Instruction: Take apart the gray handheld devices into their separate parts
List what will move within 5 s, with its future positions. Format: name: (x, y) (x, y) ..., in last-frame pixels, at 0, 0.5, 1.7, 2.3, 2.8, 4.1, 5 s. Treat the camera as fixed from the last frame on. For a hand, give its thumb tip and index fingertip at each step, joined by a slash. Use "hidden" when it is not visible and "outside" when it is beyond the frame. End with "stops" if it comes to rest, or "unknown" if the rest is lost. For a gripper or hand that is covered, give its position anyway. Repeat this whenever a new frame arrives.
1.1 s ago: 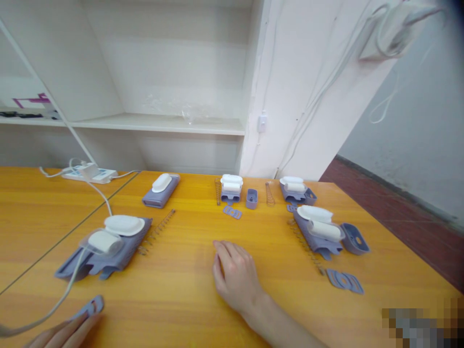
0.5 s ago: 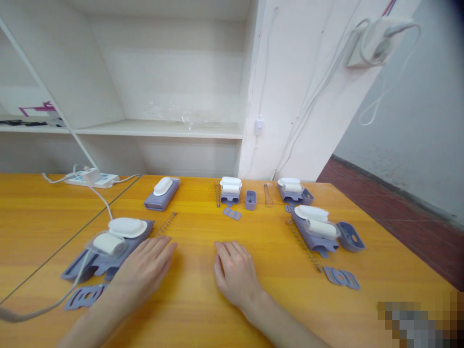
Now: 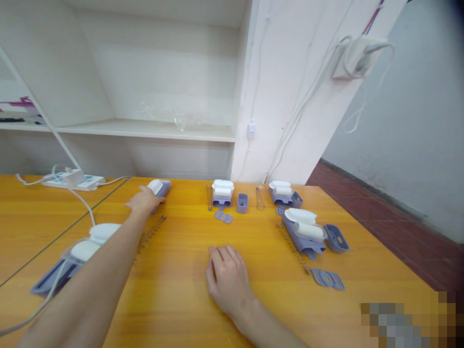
gray perforated device body: (161, 190) (175, 195) (215, 246) (219, 234) (208, 220) (206, 223) (218, 215)
white oval brush: (155, 186) (172, 190) (214, 235) (216, 226) (205, 213) (204, 216) (212, 214)
clear plastic roller cover: hidden hidden (236, 247) (233, 237) (228, 234) (225, 242) (225, 242)
gray device end cap: (166, 185) (181, 187) (232, 247) (229, 236) (219, 217) (221, 223) (228, 222)
left hand: (165, 194)/(144, 190) (182, 200)/(165, 191) (207, 257)/(212, 219) (219, 247)/(216, 211) (212, 234)/(207, 199) (211, 239)/(207, 201) (224, 225)/(212, 195)
right hand: (213, 263)/(208, 253) (213, 261)/(208, 250) (226, 263)/(223, 224) (226, 249)/(225, 217) (223, 246)/(231, 219) (233, 219)/(235, 219) (221, 235)/(232, 208)

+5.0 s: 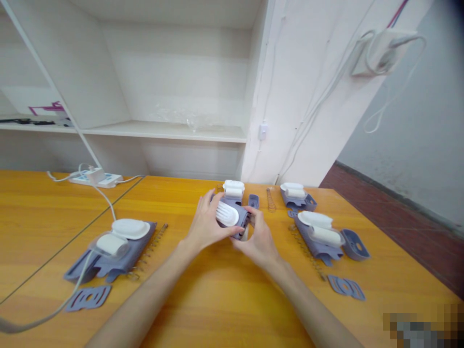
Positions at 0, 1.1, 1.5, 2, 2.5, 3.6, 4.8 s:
gray perforated device body: (233, 215) (235, 207) (239, 203) (226, 218) (232, 190) (234, 190) (176, 170)
white oval brush: (227, 214) (229, 204) (204, 207) (205, 222) stops
gray device end cap: (243, 222) (246, 222) (255, 214) (255, 211) (240, 214) (249, 218) (248, 218)
left hand: (237, 225)/(225, 195) (238, 210)/(226, 194) (215, 208)/(202, 200) (213, 196)/(220, 198) (232, 191)/(230, 184) (246, 191)/(227, 175) (182, 162)/(159, 162)
right hand: (234, 235)/(245, 209) (240, 228)/(252, 206) (241, 224)/(261, 205) (251, 221)/(254, 196) (238, 220)/(241, 208) (242, 224)/(244, 210) (243, 223)/(249, 210)

